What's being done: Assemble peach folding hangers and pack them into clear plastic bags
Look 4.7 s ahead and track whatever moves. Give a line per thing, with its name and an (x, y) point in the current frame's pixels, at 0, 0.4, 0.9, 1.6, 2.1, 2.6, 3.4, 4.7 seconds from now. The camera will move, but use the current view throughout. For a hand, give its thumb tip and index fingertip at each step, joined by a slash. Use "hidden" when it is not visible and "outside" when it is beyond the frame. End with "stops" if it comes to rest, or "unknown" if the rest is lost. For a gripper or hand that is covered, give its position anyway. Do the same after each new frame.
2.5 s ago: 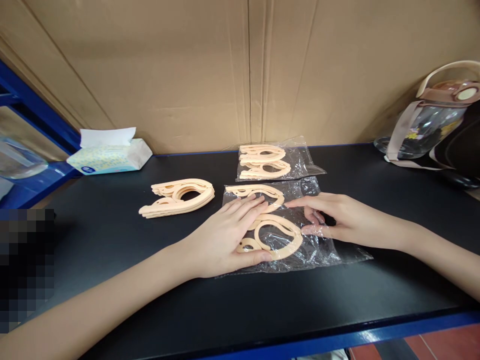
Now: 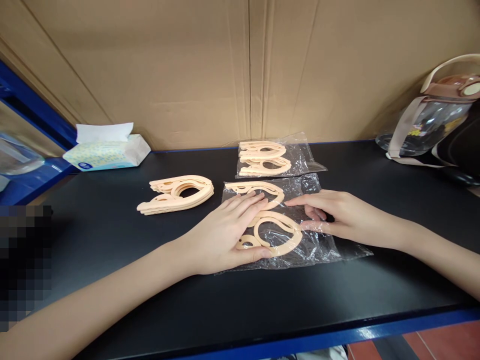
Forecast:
peach folding hanger: (179, 189) (179, 189) (179, 189) (179, 189) (179, 189) (182, 185) (267, 247) (294, 208)
left hand: (275, 255)/(271, 202) (274, 255)/(270, 202) (272, 258)/(281, 207) (269, 259)/(284, 222) (265, 222)/(262, 186) (219, 198)/(193, 173) (287, 256)/(282, 214) (275, 242)/(264, 194)
right hand: (301, 226)/(286, 209) (304, 212)/(290, 194) (306, 197)/(304, 176) (308, 194)/(308, 164) (312, 190)/(308, 173) (312, 193)/(308, 184) (327, 285)/(279, 251) (310, 189)/(302, 187)

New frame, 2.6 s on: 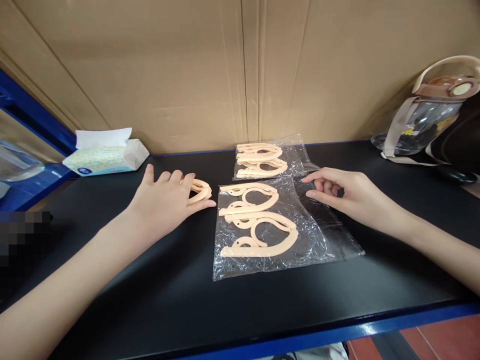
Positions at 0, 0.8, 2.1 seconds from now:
peach folding hanger: (180, 189) (258, 246) (286, 209)
left hand: (216, 200)/(191, 176) (282, 256)/(276, 215) (271, 242)/(259, 196)
right hand: (306, 194)/(303, 185) (318, 283)/(272, 250) (303, 190)/(296, 189)

